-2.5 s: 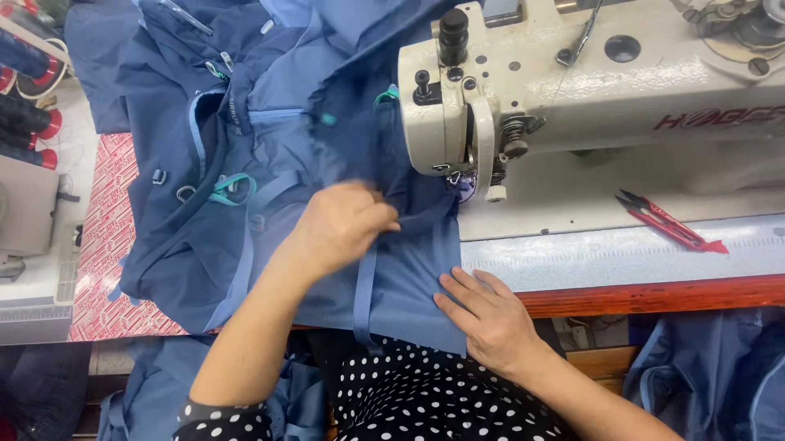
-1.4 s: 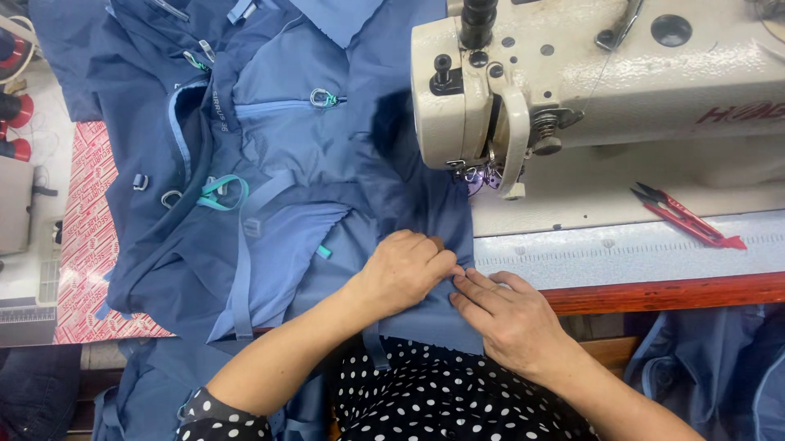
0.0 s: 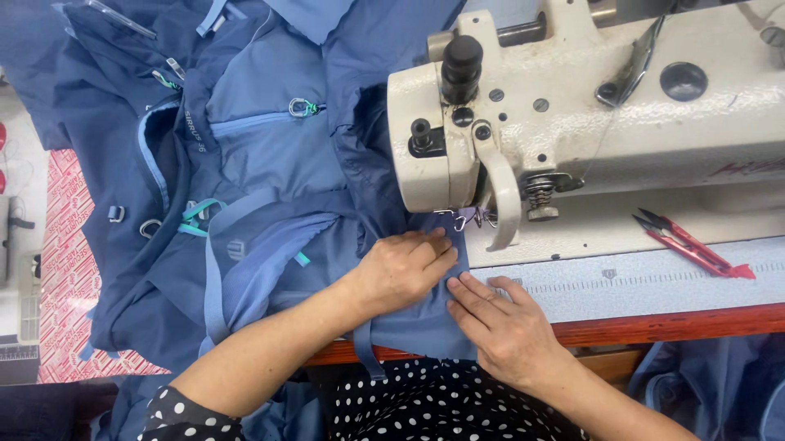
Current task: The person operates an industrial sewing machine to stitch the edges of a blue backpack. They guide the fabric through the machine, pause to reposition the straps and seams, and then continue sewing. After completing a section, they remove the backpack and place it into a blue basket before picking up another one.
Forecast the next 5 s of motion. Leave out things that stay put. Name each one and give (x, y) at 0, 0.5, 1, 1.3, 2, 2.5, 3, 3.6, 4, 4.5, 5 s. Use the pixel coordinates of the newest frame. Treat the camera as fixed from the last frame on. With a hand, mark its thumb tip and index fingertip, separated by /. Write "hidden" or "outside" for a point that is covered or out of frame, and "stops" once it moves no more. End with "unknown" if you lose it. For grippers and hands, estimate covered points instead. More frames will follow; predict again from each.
blue backpack with teal loops: (264, 178) (263, 180) (262, 181) (260, 183) (252, 189) (253, 202) (254, 200) (253, 189) (258, 181) (260, 187) (263, 196)
left hand: (447, 260)/(449, 257) (457, 258)/(456, 248) (452, 268)/(452, 260) (431, 261)/(446, 253) (364, 291)/(384, 273) (403, 266)/(382, 266) (420, 291)/(419, 297) (468, 296)/(452, 289) (458, 275)/(456, 268) (411, 272)/(417, 270) (391, 268)/(398, 262)
right hand: (480, 318)/(448, 303) (778, 238)/outside unknown

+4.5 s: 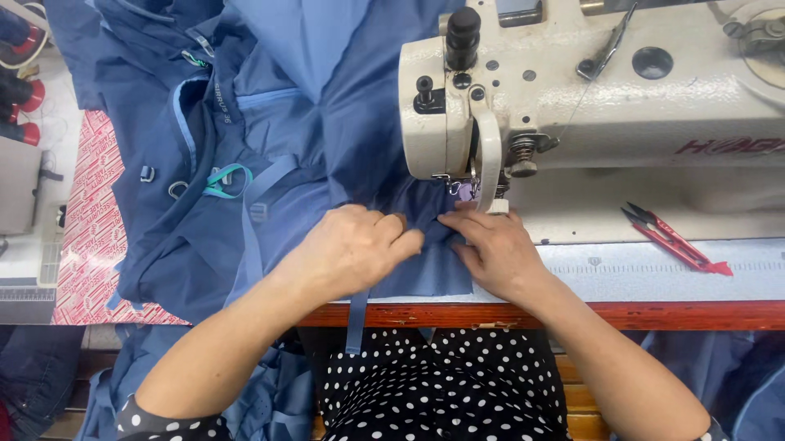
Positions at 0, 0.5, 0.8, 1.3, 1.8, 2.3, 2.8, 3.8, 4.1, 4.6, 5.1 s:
blue backpack with teal loops: (280, 153) (283, 157) (280, 150) (275, 151) (267, 133) (268, 150) (271, 142) (278, 137) (280, 145) (282, 142) (280, 138)
left hand: (410, 240)/(415, 240) (392, 236)/(399, 232) (453, 275)/(448, 270) (381, 196)/(374, 201) (378, 190)/(384, 186) (429, 271)/(421, 271) (442, 274)/(444, 256) (413, 227)/(422, 224) (432, 266)/(433, 268) (441, 267)/(442, 261) (437, 262)/(450, 259)
right hand: (455, 246)/(441, 220) (444, 276)/(448, 253) (434, 295)/(438, 283) (395, 274)/(408, 257) (421, 298)/(423, 269) (440, 291)/(439, 287) (451, 297)/(441, 282) (480, 228)/(450, 228) (473, 231)/(441, 231) (473, 228)/(437, 232) (479, 241)/(456, 242)

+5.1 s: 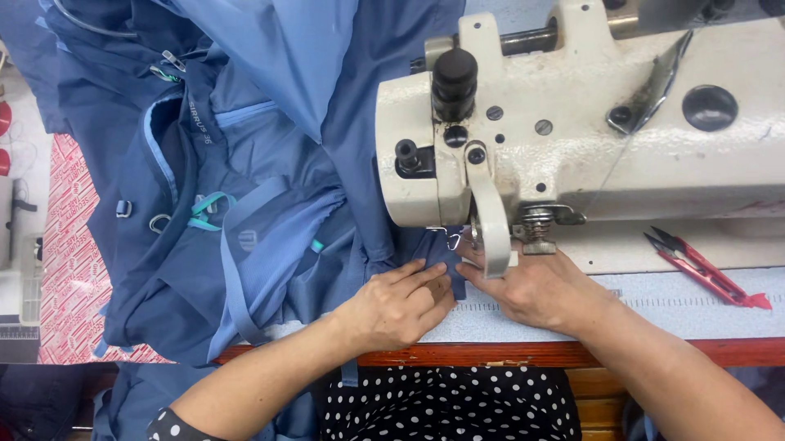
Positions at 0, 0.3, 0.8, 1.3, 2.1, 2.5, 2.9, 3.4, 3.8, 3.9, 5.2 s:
blue backpack with teal loops: (258, 169) (258, 171) (257, 165) (257, 165) (252, 151) (256, 142) (261, 141) (247, 164) (244, 181) (244, 183) (268, 208)
left hand: (442, 303)/(456, 295) (441, 295)/(454, 284) (441, 273)/(454, 257) (437, 273)/(446, 269) (414, 227)/(417, 229) (415, 216)/(411, 218) (401, 205)/(401, 205) (284, 281)/(279, 293) (259, 296)/(261, 291) (254, 298)/(257, 294) (350, 432)/(346, 439)
right hand: (488, 272)/(462, 272) (490, 260)/(462, 258) (494, 250)/(479, 244) (518, 243)/(503, 236) (560, 239)/(554, 226) (566, 237)/(565, 222) (566, 216)/(571, 195) (519, 205)/(535, 181) (394, 267)/(389, 250) (391, 264)/(388, 262) (395, 280)/(386, 265)

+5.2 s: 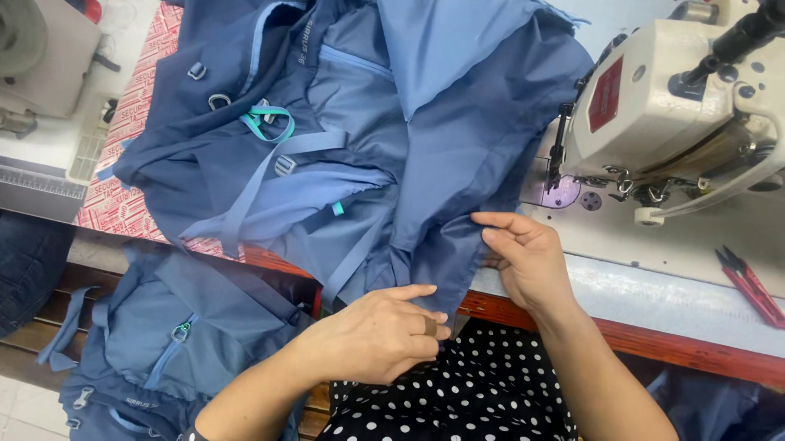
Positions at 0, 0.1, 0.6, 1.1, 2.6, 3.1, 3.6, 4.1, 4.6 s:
blue backpack with teal loops: (356, 141) (354, 141) (352, 140) (349, 142) outside stops
blue backpack with light blue trim: (699, 404) (699, 404) (699, 404) (699, 404) (699, 404) (699, 404) (699, 404) outside (604, 405)
left hand: (430, 348)/(420, 355) (434, 349)/(423, 353) (425, 354)/(423, 352) (329, 228)/(315, 135) (330, 219)/(331, 202) (535, 187)/(560, 181) unknown
right hand: (483, 231)/(474, 217) (482, 233)/(475, 218) (482, 231)/(485, 206) (541, 226)/(541, 214) (517, 260)/(514, 252) (691, 385)/(756, 385) outside outside outside

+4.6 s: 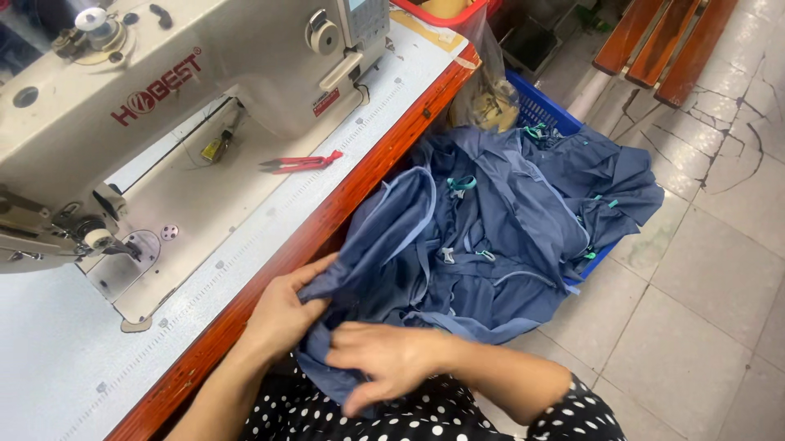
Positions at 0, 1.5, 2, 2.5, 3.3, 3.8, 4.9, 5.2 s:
blue backpack with light blue trim: (423, 269) (155, 393) outside outside outside outside outside outside
right hand: (347, 398)/(333, 358) (291, 303)/(295, 295) (258, 306)/(261, 310) outside (42, 376)/(23, 361) (163, 301)/(160, 297) outside (25, 378)/(48, 375)

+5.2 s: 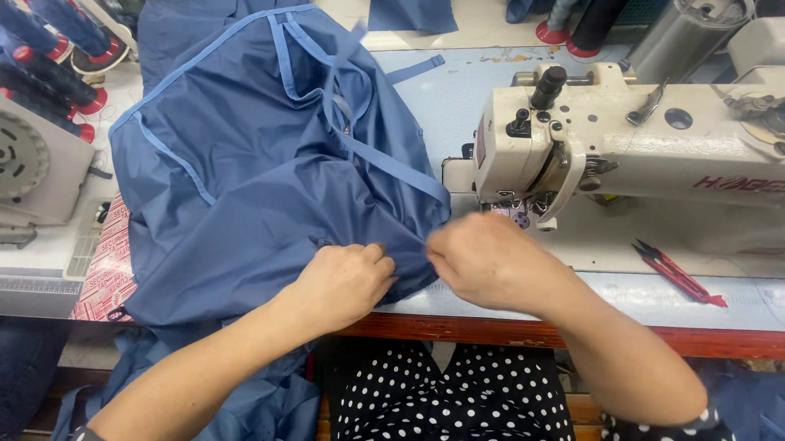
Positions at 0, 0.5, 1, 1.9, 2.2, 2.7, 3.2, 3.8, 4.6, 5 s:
blue backpack with light blue trim: (270, 184) (282, 186) (285, 179) (305, 175) (310, 177) (312, 171) (309, 170) (305, 174) (301, 173) (299, 170)
left hand: (391, 278)/(382, 274) (452, 237)/(453, 223) (470, 213)/(459, 193) (453, 260)/(463, 245) (470, 215)/(462, 223) (484, 238)/(475, 240) (487, 251)/(490, 245) (481, 245)/(485, 236) (480, 237)/(477, 233) (478, 234)/(472, 234)
right hand: (429, 252)/(427, 256) (454, 276)/(466, 289) (471, 258)/(479, 238) (462, 282)/(469, 258) (462, 283)/(463, 256) (463, 284)/(468, 264) (516, 232)/(499, 225) (512, 239)/(508, 238) (515, 252)/(524, 256) (516, 251)/(531, 257)

